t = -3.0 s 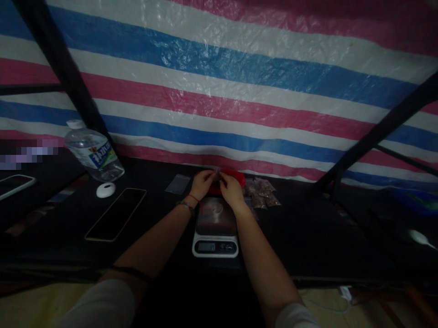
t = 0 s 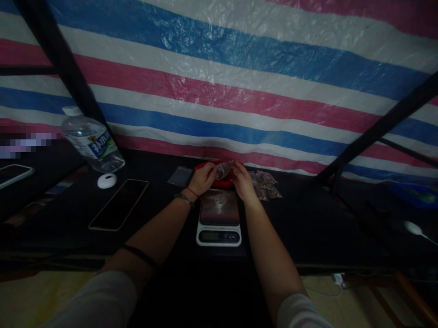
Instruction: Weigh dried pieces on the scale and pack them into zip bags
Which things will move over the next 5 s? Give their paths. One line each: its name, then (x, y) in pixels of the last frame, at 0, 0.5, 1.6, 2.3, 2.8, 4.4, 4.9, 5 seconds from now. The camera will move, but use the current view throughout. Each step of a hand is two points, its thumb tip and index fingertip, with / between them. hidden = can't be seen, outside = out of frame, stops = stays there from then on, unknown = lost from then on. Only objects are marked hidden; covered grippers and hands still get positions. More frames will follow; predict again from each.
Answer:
small clear zip bag: (224, 169) (226, 165) (223, 173) (222, 171) (181, 171) (182, 175) stops
left hand: (215, 170)/(218, 171) (209, 169)/(214, 163) (215, 176)/(219, 172) (213, 171)/(212, 169) (179, 162)/(184, 162) (210, 179)/(212, 177) (220, 186)/(224, 191) (220, 185)/(225, 191)
right hand: (234, 170)/(233, 161) (236, 169)/(236, 164) (233, 173)/(228, 170) (234, 170)/(234, 168) (242, 171)/(238, 168) unknown

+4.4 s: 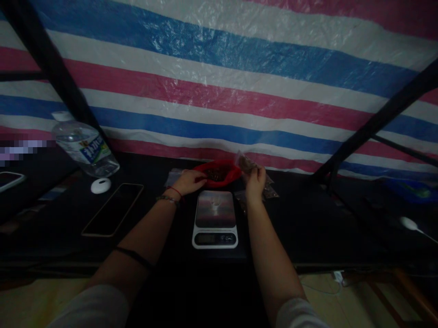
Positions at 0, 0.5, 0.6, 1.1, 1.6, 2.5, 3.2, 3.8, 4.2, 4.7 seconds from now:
small clear zip bag: hidden (243, 166) (242, 165) (242, 165) (228, 165) (213, 173) (217, 176) (217, 178) (213, 176) (215, 173)
left hand: (206, 181)/(208, 178) (216, 187)/(221, 192) (216, 186)/(221, 192) (213, 181)/(218, 180) (213, 184)/(212, 188) (213, 176)/(215, 177) (217, 180)/(218, 183) (213, 182)/(212, 187) (206, 175)/(207, 181) (204, 170)/(203, 176)

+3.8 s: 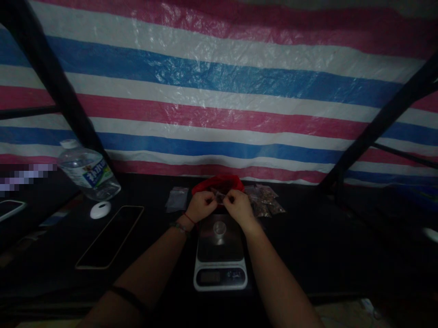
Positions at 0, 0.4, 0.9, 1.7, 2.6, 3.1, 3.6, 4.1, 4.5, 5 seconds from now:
small clear zip bag: (220, 195) (216, 194) (217, 190) (236, 181) (222, 187) (221, 189) stops
left hand: (215, 200)/(214, 205) (209, 193)/(210, 200) (206, 188)/(205, 194) unknown
right hand: (227, 197)/(227, 202) (222, 197)/(220, 198) (225, 194)/(225, 189) (240, 188)/(243, 183) (230, 189)/(232, 186) (229, 191)/(229, 187) stops

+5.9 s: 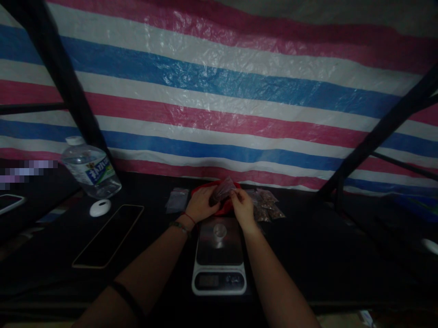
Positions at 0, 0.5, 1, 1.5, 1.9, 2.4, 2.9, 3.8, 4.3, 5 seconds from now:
small clear zip bag: (224, 190) (223, 187) (220, 187) (222, 192) (222, 193) (219, 197) (222, 197) (216, 194) (215, 195) (215, 186)
left hand: (219, 204)/(220, 187) (216, 200)/(217, 184) (210, 195)/(206, 178) (215, 193)/(215, 187) (214, 192)/(216, 191) (214, 192)/(216, 193) (213, 192)/(215, 193) (208, 187)/(209, 190) (208, 187)/(209, 193) (208, 188)/(206, 188)
right hand: (232, 192)/(230, 194) (231, 194)/(230, 193) (235, 191)/(230, 193) (230, 191)/(229, 195) (232, 191)/(231, 196) (227, 194)/(226, 195) (232, 191)/(231, 188) (226, 199)/(224, 186) stops

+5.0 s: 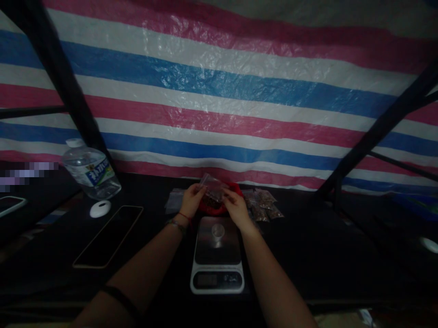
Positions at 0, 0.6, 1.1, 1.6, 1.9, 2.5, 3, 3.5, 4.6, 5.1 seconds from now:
small clear zip bag: (213, 187) (179, 197) stops
small clear zip bag: hidden hidden hidden (249, 197) (249, 197) (243, 189) (214, 194) (204, 190) (214, 197) (217, 195)
left hand: (207, 188)/(205, 188) (176, 193)/(175, 193) (207, 196)/(211, 193) (211, 203)/(214, 203) (210, 205)/(215, 204) (212, 205)/(213, 209) (206, 192)/(210, 197) (205, 188)/(205, 192) (217, 202)/(217, 205) (212, 200)/(213, 202)
right hand: (224, 198)/(221, 188) (232, 195)/(228, 186) (244, 198)/(247, 191) (250, 201)/(250, 199) (250, 200)/(249, 197) (248, 189)/(244, 187) (221, 202)/(216, 202) (222, 200)/(220, 194) (220, 203)/(219, 206) (225, 201)/(226, 205)

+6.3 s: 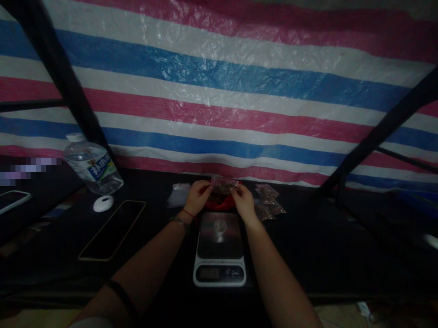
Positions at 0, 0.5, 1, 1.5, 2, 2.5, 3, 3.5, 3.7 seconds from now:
left hand: (211, 187)/(212, 186) (212, 189)/(214, 185) (221, 201)/(220, 183) (223, 203)/(220, 181) (219, 197)/(217, 179) (219, 194)/(214, 179) (220, 197)/(217, 180) (211, 189)/(209, 177) (213, 188)/(210, 180)

